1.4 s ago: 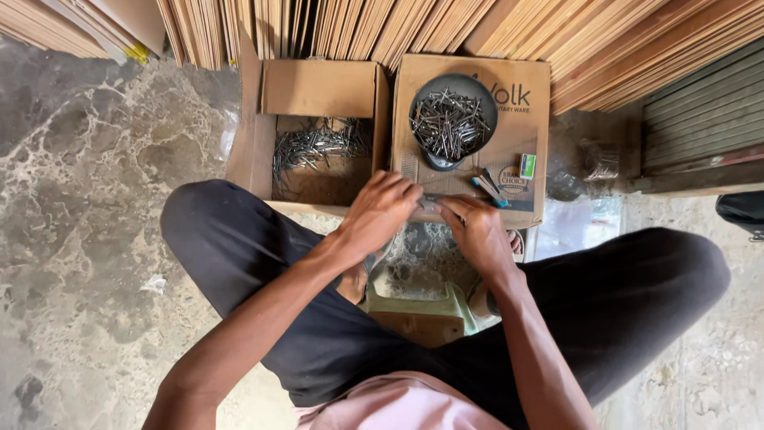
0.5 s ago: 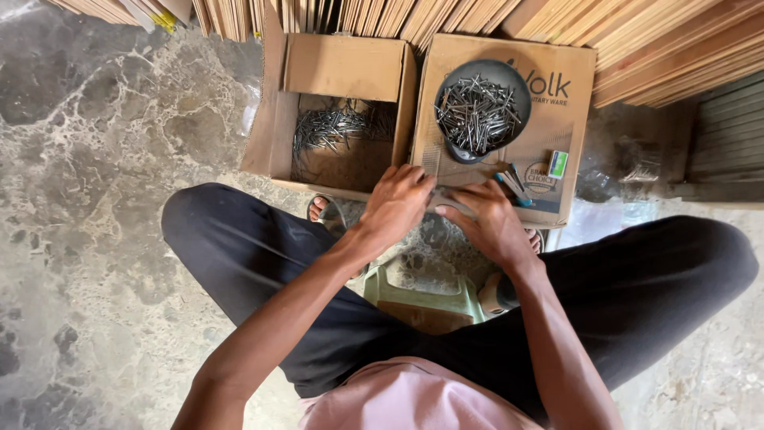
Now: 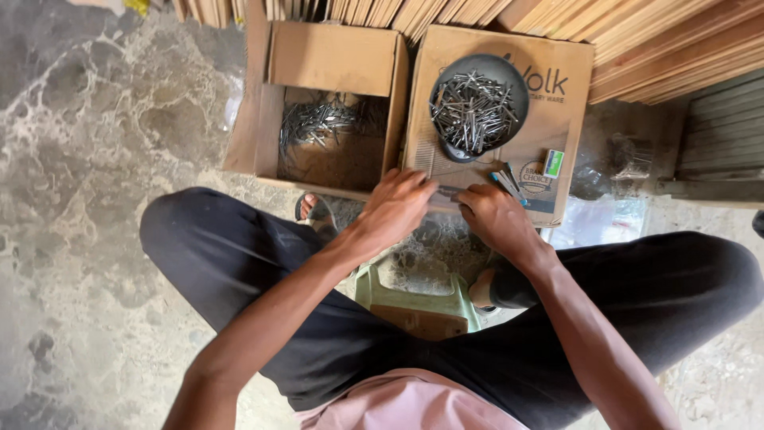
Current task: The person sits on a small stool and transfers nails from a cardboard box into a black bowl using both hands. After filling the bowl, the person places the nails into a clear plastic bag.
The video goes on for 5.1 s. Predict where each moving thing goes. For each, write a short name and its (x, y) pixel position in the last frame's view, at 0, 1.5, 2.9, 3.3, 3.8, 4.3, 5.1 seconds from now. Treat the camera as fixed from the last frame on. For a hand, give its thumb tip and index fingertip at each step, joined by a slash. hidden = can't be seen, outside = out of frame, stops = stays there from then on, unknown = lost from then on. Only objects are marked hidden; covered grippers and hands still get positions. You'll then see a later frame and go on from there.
clear plastic bag: (445, 196) (470, 193) (480, 166) (477, 163) (478, 167) (485, 142) (495, 141)
left hand: (427, 200)/(432, 187) (449, 188)/(448, 187) (451, 151)/(448, 156) (464, 186)/(452, 156) (450, 177)/(459, 159) (447, 174)/(444, 183) (451, 175)/(441, 185)
right hand: (460, 207)/(455, 201) (492, 199)/(492, 193) (504, 170)/(496, 175) (481, 189)/(491, 168) (492, 178)/(507, 170) (499, 180)/(504, 200) (498, 180)/(501, 202)

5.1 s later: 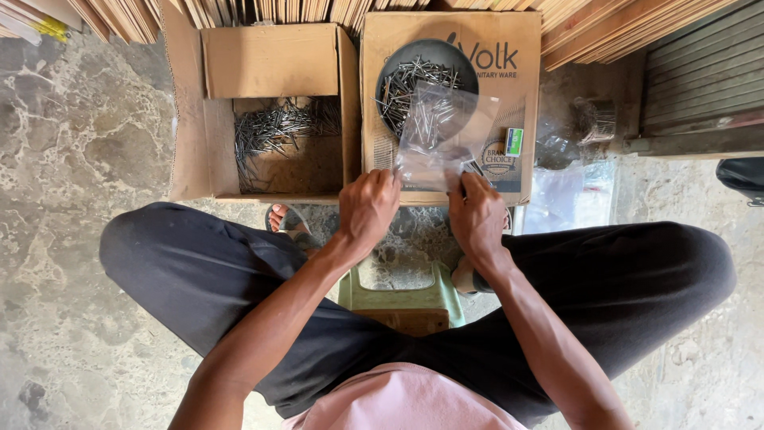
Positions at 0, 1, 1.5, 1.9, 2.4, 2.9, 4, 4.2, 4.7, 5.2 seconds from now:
clear plastic bag: (439, 136) (422, 142) (422, 144) (422, 146) (428, 148) (423, 153) (428, 148) (429, 153) (431, 170) (422, 221)
left hand: (399, 179)/(391, 189) (398, 184)/(396, 189) (393, 171)/(388, 184) (394, 178)/(394, 187) (394, 173)/(391, 187) (398, 181)/(394, 188) (399, 160)/(387, 179) (399, 161)/(394, 181) (400, 178)/(396, 180) (396, 219)/(400, 207)
right hand: (449, 176)/(456, 197) (449, 173)/(458, 191) (444, 184)/(451, 197) (451, 183)/(454, 189) (448, 190)/(452, 199) (449, 191)/(455, 174) (457, 171)/(456, 186) (459, 170)/(460, 181) (466, 183)/(463, 167) (444, 222)/(438, 213)

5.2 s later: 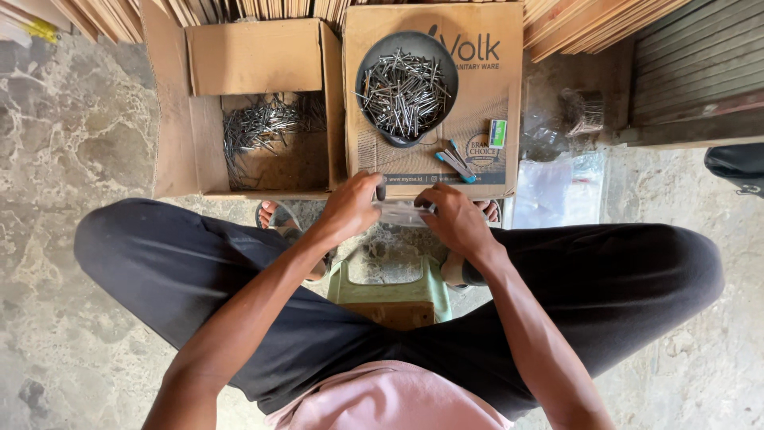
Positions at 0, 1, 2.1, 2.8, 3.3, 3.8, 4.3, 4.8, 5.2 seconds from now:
clear plastic bag: (402, 213) (389, 203) (403, 179) (399, 182) (398, 181) (397, 181) (405, 180) (405, 185) (398, 177)
left hand: (377, 210)/(380, 199) (371, 200)/(376, 198) (384, 171)/(376, 181) (382, 197)/(380, 169) (379, 200)/(381, 195) (376, 195)/(380, 177) (390, 187)/(390, 184) (383, 214)/(376, 207) (370, 194)/(375, 195)
right hand: (424, 213)/(418, 204) (402, 219)/(398, 200) (420, 191)/(424, 185) (417, 191)/(416, 171) (404, 186)/(423, 194) (413, 196)/(412, 174) (422, 185)/(411, 175) (421, 191)/(414, 177) (402, 178)/(400, 172)

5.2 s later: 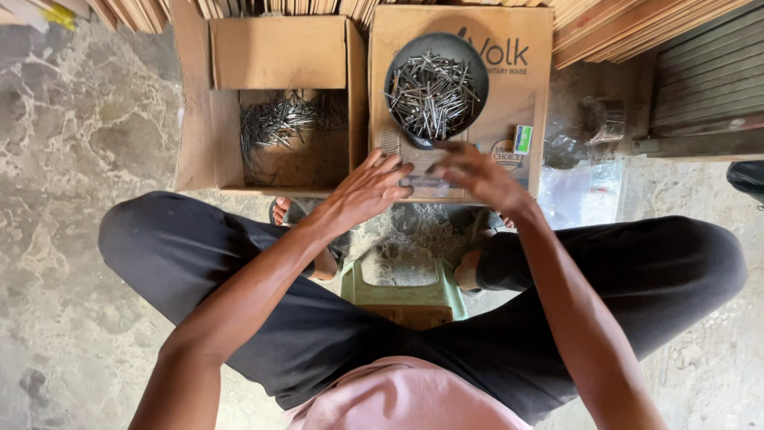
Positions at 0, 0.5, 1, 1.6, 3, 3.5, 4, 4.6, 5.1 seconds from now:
steel nail: hidden hidden (462, 115) (416, 179) hidden hidden hidden hidden hidden
steel nail: hidden hidden hidden hidden hidden (439, 128) (426, 174) hidden hidden
right hand: (434, 182)/(431, 175) (442, 129)/(456, 127) (452, 128)/(454, 120) (427, 182)/(426, 174) (435, 127)/(442, 119) (438, 132)/(438, 121) (433, 182)/(435, 178) (438, 179)/(437, 177) (446, 175)/(440, 175)

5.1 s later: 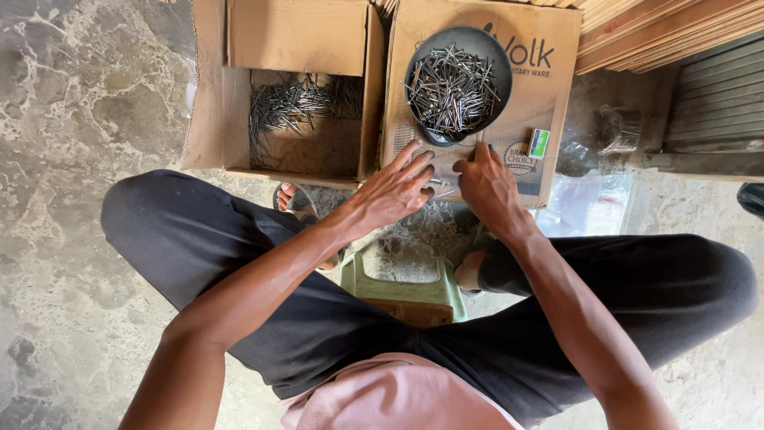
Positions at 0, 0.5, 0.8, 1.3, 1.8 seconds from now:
clear plastic bag: (442, 180) (443, 174) (440, 172) (439, 169) (440, 165)

